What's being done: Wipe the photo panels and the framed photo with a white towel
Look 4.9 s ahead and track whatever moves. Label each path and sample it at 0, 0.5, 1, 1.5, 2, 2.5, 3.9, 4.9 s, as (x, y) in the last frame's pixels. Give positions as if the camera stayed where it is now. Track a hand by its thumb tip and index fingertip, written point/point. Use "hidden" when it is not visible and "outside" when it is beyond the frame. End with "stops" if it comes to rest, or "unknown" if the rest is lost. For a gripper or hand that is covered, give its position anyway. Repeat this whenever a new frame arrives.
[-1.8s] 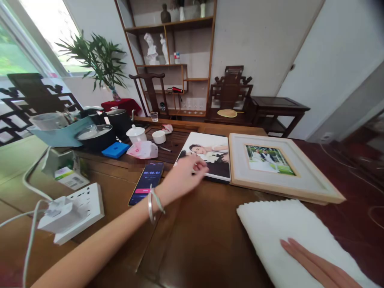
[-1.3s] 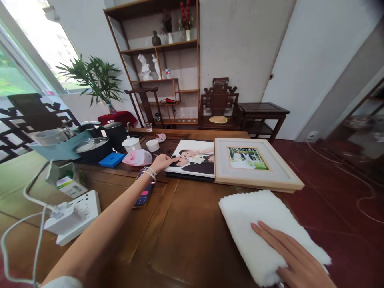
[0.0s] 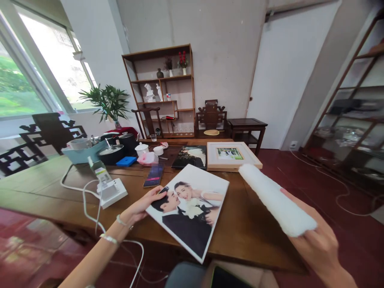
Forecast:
white wedding portrait photo panel: (191, 208) (208, 218) (214, 203) (213, 203) (216, 201) (217, 202) stops
folded white towel: (241, 195) (244, 199) (239, 195) (237, 196) (239, 196) (246, 194) (239, 188) (248, 202)
left hand: (169, 193)/(166, 193) (190, 190)/(188, 190) (204, 180)/(202, 180) (204, 193)/(205, 182) (200, 204)/(194, 186) (201, 205)/(200, 190) (200, 201)/(203, 188) (202, 204)/(204, 188)

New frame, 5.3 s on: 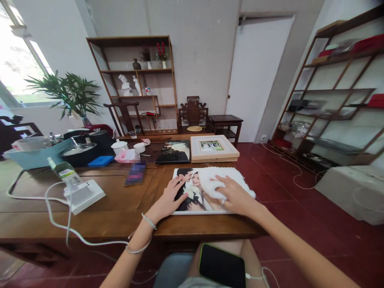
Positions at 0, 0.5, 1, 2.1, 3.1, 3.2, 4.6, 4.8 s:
folded white towel: (224, 183) (224, 185) (218, 177) (222, 176) (219, 174) (218, 179) (230, 191) (238, 189)
right hand: (223, 200)/(213, 196) (223, 204)/(212, 200) (216, 192)/(208, 189) (215, 190)/(209, 184) (210, 188)/(205, 182) (210, 195)/(203, 188) (220, 200)/(214, 195) (223, 194)/(219, 190)

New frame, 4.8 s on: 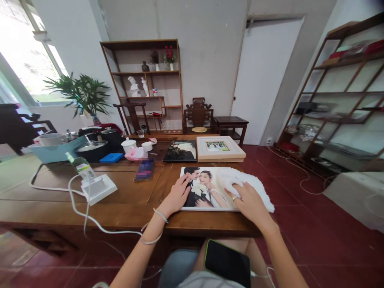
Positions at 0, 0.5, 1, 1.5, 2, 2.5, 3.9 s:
folded white towel: (244, 187) (205, 191) (206, 169) (213, 170) (238, 192) (226, 171) (228, 177)
left hand: (189, 187)/(193, 177) (182, 183)/(186, 174) (194, 192)/(195, 181) (194, 193)/(195, 181) (193, 191)/(195, 181) (192, 189)/(195, 179) (190, 188)/(194, 181)
right hand: (230, 192)/(226, 188) (197, 210)/(191, 203) (196, 172)/(196, 176) (205, 172)/(204, 174) (238, 213)/(230, 211) (221, 180)/(213, 177) (222, 190)/(216, 186)

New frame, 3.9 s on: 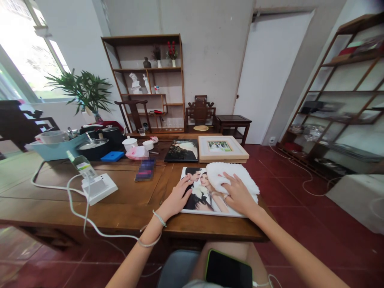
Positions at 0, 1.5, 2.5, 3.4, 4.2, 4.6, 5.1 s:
folded white towel: (232, 180) (237, 198) (227, 190) (225, 184) (235, 186) (203, 201) (246, 192)
left hand: (192, 190)/(196, 183) (191, 189)/(195, 179) (191, 189)/(195, 181) (188, 185)/(194, 179) (190, 186)/(196, 179) (184, 174)/(191, 169) (195, 189)/(201, 182)
right hand: (224, 193)/(218, 188) (233, 219)/(222, 215) (226, 210)/(218, 206) (216, 199)/(210, 193) (233, 204)/(219, 197) (200, 225)/(189, 218) (243, 210)/(230, 203)

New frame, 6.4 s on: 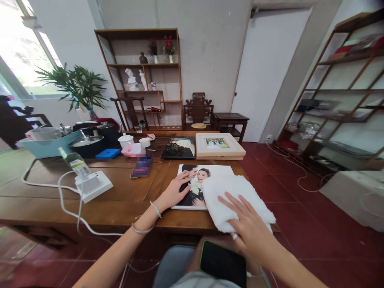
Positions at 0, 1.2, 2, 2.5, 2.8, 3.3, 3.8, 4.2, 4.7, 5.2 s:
folded white towel: (235, 202) (229, 190) (228, 185) (224, 169) (231, 192) (226, 171) (231, 205) (224, 170) (239, 202) (228, 170)
right hand: (237, 232)/(226, 228) (228, 211)/(221, 210) (227, 204)/(219, 202) (225, 184)/(214, 180) (233, 214)/(221, 212) (224, 185)/(214, 180) (232, 231)/(220, 229) (223, 183)/(213, 178) (244, 229)/(230, 227) (231, 181)/(221, 178)

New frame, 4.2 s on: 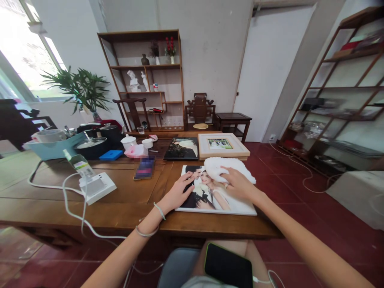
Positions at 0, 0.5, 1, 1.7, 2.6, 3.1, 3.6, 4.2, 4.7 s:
folded white towel: (229, 171) (245, 205) (233, 171) (224, 190) (224, 200) (218, 169) (223, 190) (223, 181) (216, 170)
right hand: (228, 185)/(217, 180) (251, 233)/(237, 231) (236, 183)/(225, 179) (228, 213)/(214, 209) (227, 226)/(211, 220) (214, 181)/(205, 178) (222, 212)/(210, 207) (221, 199)/(210, 194) (210, 182)/(203, 180)

